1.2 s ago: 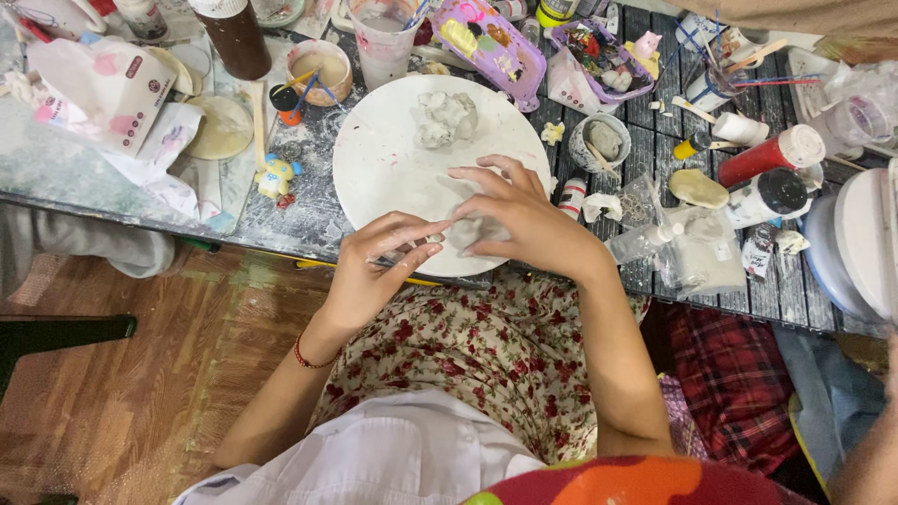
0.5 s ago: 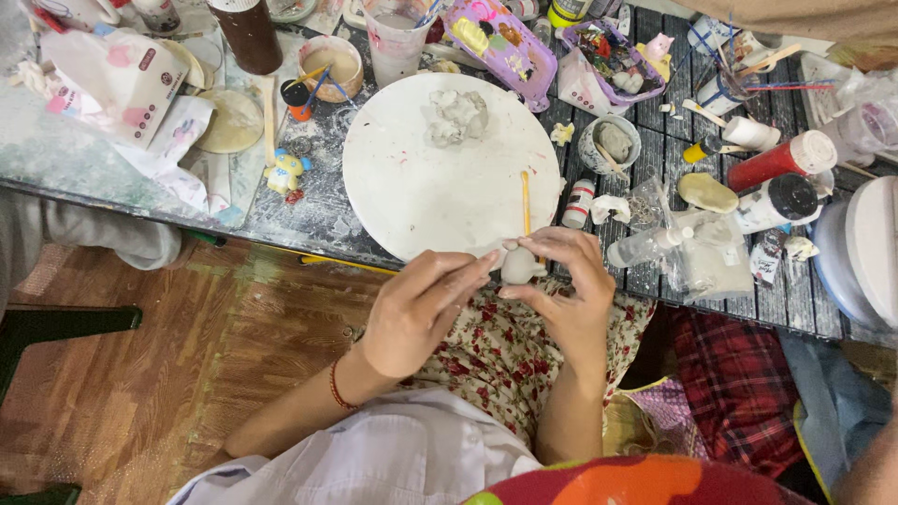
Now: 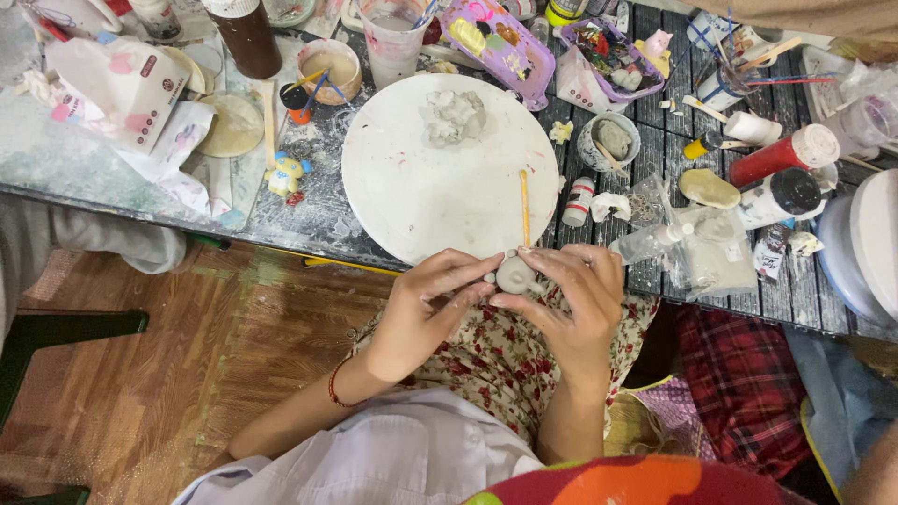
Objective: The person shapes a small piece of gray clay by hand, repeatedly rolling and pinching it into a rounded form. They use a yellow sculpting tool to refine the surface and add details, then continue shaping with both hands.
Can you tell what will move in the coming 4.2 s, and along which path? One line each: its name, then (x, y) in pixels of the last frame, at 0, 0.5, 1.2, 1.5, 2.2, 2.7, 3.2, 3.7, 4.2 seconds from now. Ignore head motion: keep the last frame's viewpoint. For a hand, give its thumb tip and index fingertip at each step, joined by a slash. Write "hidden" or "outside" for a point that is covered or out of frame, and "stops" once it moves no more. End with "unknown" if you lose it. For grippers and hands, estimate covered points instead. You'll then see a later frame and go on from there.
small gray clay figure: (515, 274) (522, 275) (526, 270) (525, 271) (516, 280) (520, 278) (522, 278) (514, 301) (512, 304)
left hand: (482, 293)/(502, 259) (495, 290)/(510, 263) (493, 286)/(500, 270) (494, 292)/(501, 271) (497, 307)/(502, 285) (494, 310)/(490, 242) (494, 307)/(485, 225) (494, 302)/(520, 298) (492, 302)/(519, 282)
right hand: (494, 300)/(529, 253) (496, 299)/(530, 251) (509, 297)/(533, 246) (523, 295)/(530, 251) (535, 292)/(508, 266) (529, 287)/(519, 258) (511, 295)/(530, 258) (498, 333)/(519, 283) (511, 320)/(524, 279)

